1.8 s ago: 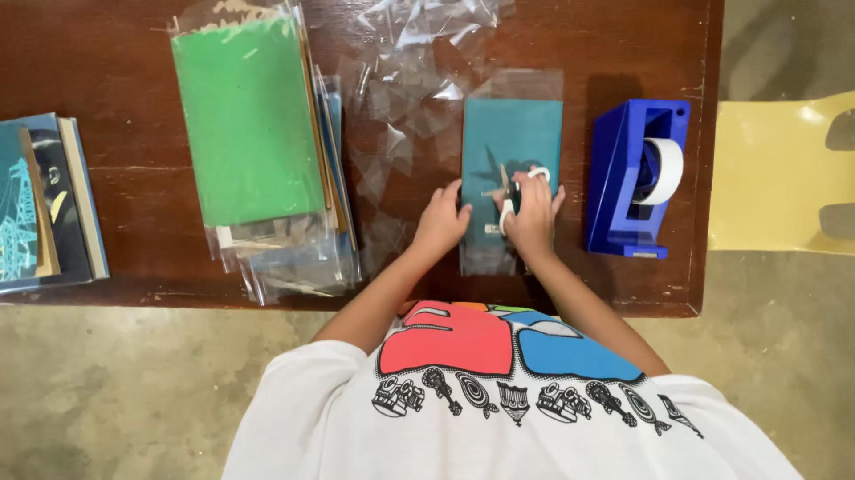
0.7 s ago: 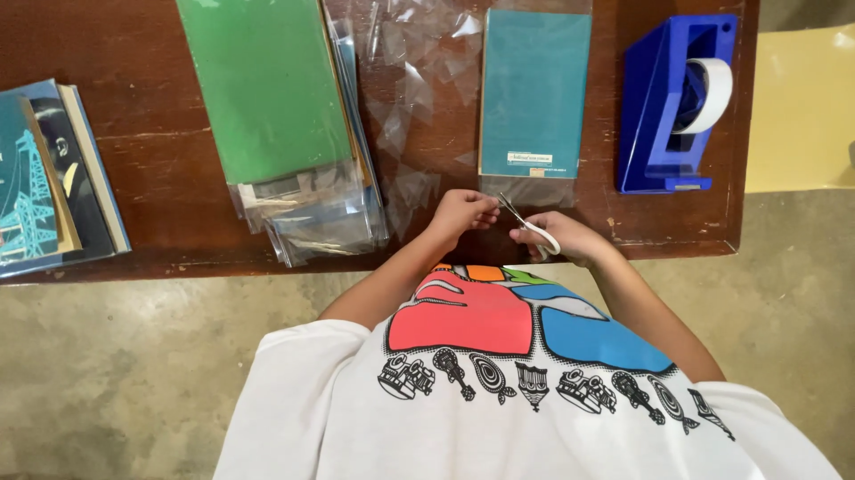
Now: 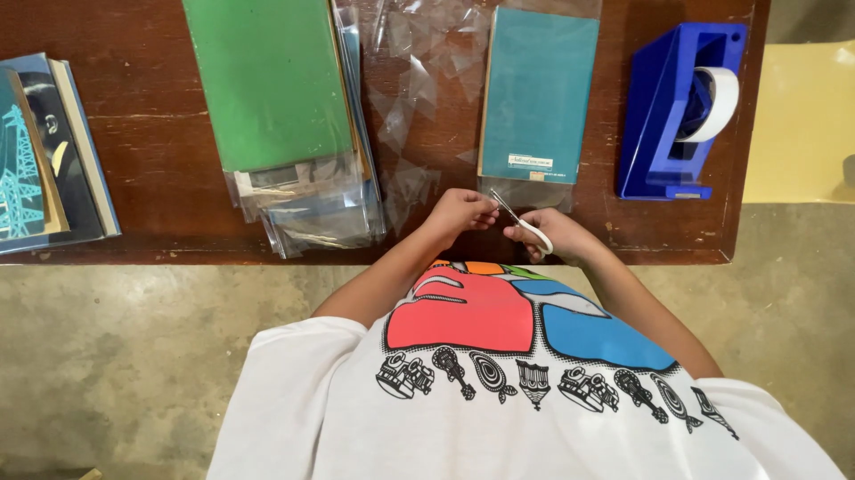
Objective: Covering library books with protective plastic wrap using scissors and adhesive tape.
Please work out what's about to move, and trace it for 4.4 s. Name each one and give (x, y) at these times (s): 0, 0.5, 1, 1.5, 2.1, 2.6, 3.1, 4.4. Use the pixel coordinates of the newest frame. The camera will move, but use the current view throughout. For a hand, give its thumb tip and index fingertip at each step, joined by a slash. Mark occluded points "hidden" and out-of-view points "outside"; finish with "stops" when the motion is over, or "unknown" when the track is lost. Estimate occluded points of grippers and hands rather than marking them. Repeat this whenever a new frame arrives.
teal paperback book in clear plastic wrap: (538, 97) (538, 97) (545, 101) (537, 101) (502, 103) (577, 63) (518, 166) (534, 192)
white-handled scissors: (521, 223) (515, 212) (511, 209) (547, 203) (558, 134) (708, 58) (540, 172) (474, 141)
left hand: (493, 206)/(494, 207) (496, 207)/(498, 206) (495, 209)/(496, 211) (464, 181)/(450, 159) (456, 189)/(457, 147) (514, 74)/(508, 53) (481, 106)/(455, 105) (482, 107)/(477, 112)
right hand: (507, 231)/(519, 240) (497, 220)/(512, 229) (496, 215)/(507, 225) (525, 198)/(533, 205) (533, 143)/(552, 132) (707, 35)/(677, 36) (528, 161)/(516, 168) (480, 110)/(457, 139)

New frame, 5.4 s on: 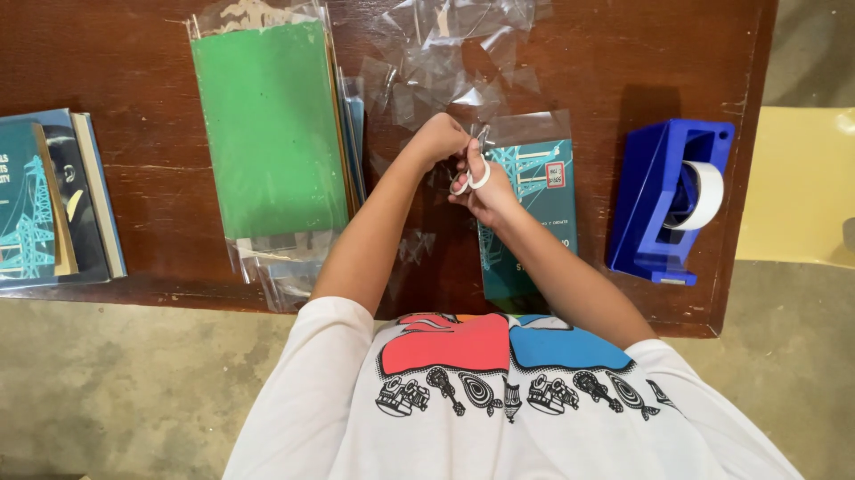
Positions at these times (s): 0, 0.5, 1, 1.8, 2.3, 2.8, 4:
teal paperback book in clear plastic wrap: (532, 213) (532, 213) (532, 213) (517, 189) (515, 192) (487, 179) (514, 168)
white-handled scissors: (474, 163) (479, 169) (566, 213) (597, 195) (589, 224) (517, 223) (571, 193)
left hand: (466, 140)/(467, 150) (466, 157)/(464, 158) (440, 181)/(438, 146) (465, 207)/(461, 191) (471, 202)/(472, 168) (474, 201)/(469, 169) (437, 180)/(459, 161)
right hand: (477, 137)/(461, 165) (483, 137)/(471, 165) (547, 216)/(581, 188) (550, 220)/(574, 182) (580, 228)/(573, 217) (472, 236)/(509, 220) (538, 201)/(555, 184)

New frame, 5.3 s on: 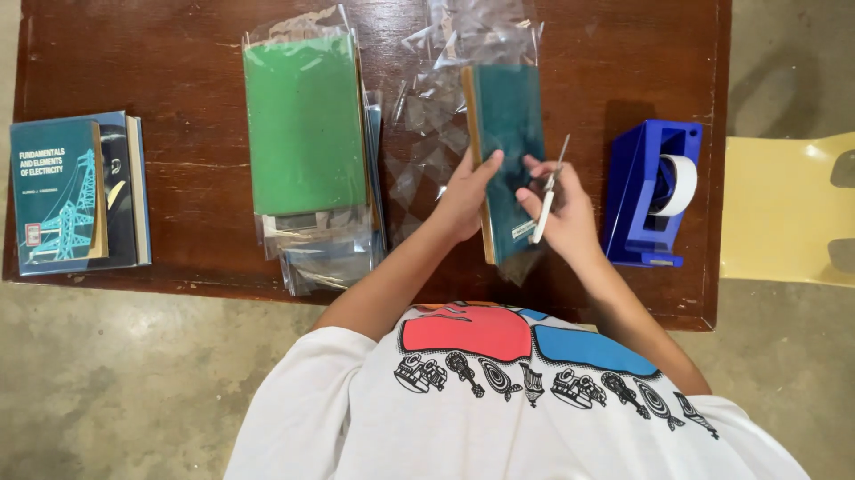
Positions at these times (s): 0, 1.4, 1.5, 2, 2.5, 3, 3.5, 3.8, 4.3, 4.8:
teal paperback book in clear plastic wrap: (508, 157) (515, 155) (522, 149) (506, 148) (447, 149) (373, 155) (387, 164) (391, 152) (387, 138) (376, 151)
white-handled scissors: (550, 191) (590, 170) (595, 165) (578, 158) (525, 149) (456, 211) (477, 199) (527, 133) (541, 104) (484, 192)
left hand: (497, 154)/(488, 132) (452, 36)/(466, 62) (437, 51)/(464, 60) (467, 217)/(466, 192) (439, 197)/(432, 176) (409, 202)/(391, 179) (406, 207)/(388, 181) (391, 233)/(362, 202) (359, 239)/(324, 215) (426, 194)/(361, 157)
right hand: (513, 190)/(534, 173) (562, 180)/(573, 157) (566, 175)/(574, 154) (548, 166)/(558, 150) (497, 153)/(506, 118) (426, 248)/(430, 200) (445, 213)/(442, 175) (498, 146)/(490, 115) (509, 123)/(502, 95) (453, 194)/(447, 160)

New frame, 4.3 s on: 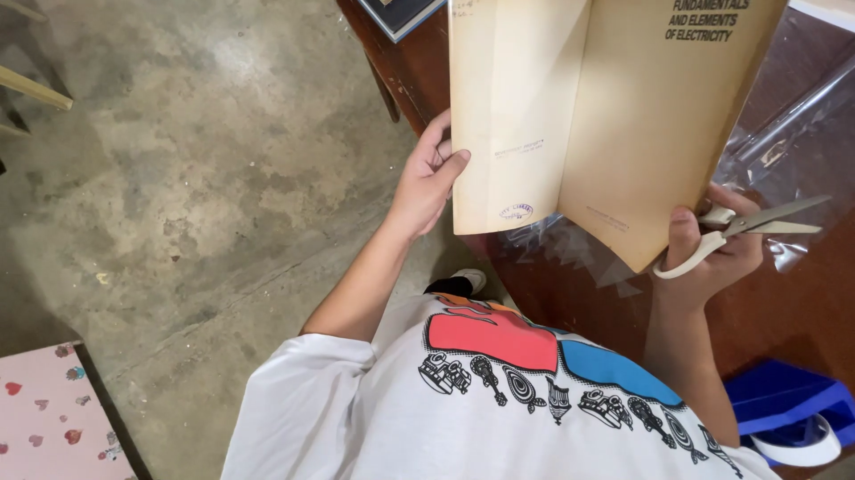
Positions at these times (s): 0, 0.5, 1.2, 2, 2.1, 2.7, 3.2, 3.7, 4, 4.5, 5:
teal paperback book in clear plastic wrap: (588, 113) (572, 113) (523, 74) (556, 135) (560, 123) (551, 109) (551, 109) (550, 116) (539, 129) (534, 136) (600, 121)
white-handled scissors: (728, 232) (602, 239) (550, 217) (592, 163) (586, 160) (593, 148) (595, 144) (592, 146) (583, 145) (578, 153) (659, 134)
left hand: (467, 159)/(463, 110) (570, 192)/(554, 104) (535, 180)/(525, 141) (546, 210)/(542, 151) (555, 214)/(551, 153) (554, 210)/(539, 146) (551, 197)/(542, 140) (532, 185)/(538, 147) (519, 188)/(522, 141) (523, 159)/(518, 126) (578, 156)/(590, 131)
right hand: (685, 215)/(710, 189) (578, 214)/(608, 185) (513, 213)/(533, 185) (531, 175)/(576, 142) (515, 170)/(568, 133) (533, 163)/(568, 132) (536, 156)/(571, 128) (518, 160)/(564, 124) (518, 158)/(562, 121) (533, 143)/(569, 104) (609, 129)/(641, 104)

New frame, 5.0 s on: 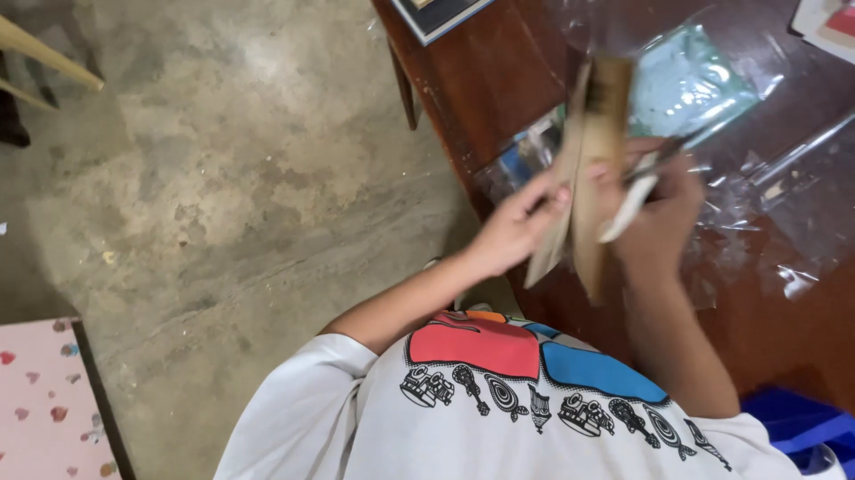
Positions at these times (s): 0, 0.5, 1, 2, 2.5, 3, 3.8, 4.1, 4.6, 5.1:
teal paperback book in clear plastic wrap: (588, 167) (523, 174) (514, 251) (658, 432) (646, 380) (692, 385) (682, 403) (662, 415) stops
white-handled scissors: (644, 184) (550, 240) (560, 255) (619, 381) (639, 382) (688, 422) (672, 328) (664, 333) (659, 332) (653, 327)
left hand: (565, 199)/(580, 173) (495, 191)/(491, 153) (518, 231)/(528, 194) (619, 341)/(609, 344) (585, 278)/(595, 267) (599, 258)/(630, 238) (595, 378)/(645, 399) (611, 298)/(612, 301) (627, 280)/(631, 281) (621, 273)/(621, 274)
right hand: (596, 176)/(627, 154) (500, 226)/(520, 181) (519, 245)/(566, 210) (596, 355)/(632, 360) (619, 369)/(648, 367) (671, 420)/(700, 427) (657, 339)/(659, 329) (648, 353)/(645, 350) (649, 355)/(640, 339) (643, 350)/(635, 337)

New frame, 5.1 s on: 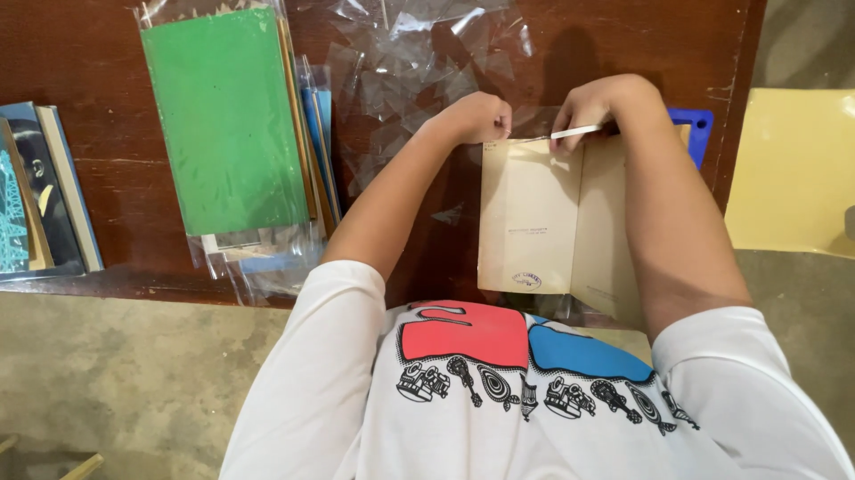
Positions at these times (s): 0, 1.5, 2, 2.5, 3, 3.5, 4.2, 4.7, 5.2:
white-handled scissors: (556, 135) (533, 136) (511, 132) (545, 194) (569, 207) (569, 208) (572, 199) (568, 197) (563, 196)
left hand: (499, 134)/(502, 134) (505, 117)/(511, 117) (507, 107)/(508, 105) (481, 61)/(485, 44) (522, 222)/(493, 204) (528, 224)/(517, 207) (517, 199)/(515, 199) (516, 199)/(513, 203) (520, 197)/(512, 211)
right hand: (572, 157)/(562, 155) (556, 137)/(543, 132) (536, 138)/(538, 144) (551, 208)/(550, 192) (572, 231)/(586, 219) (578, 230)/(594, 224) (575, 221)/(587, 221) (571, 219)/(586, 218) (567, 217)/(577, 214)

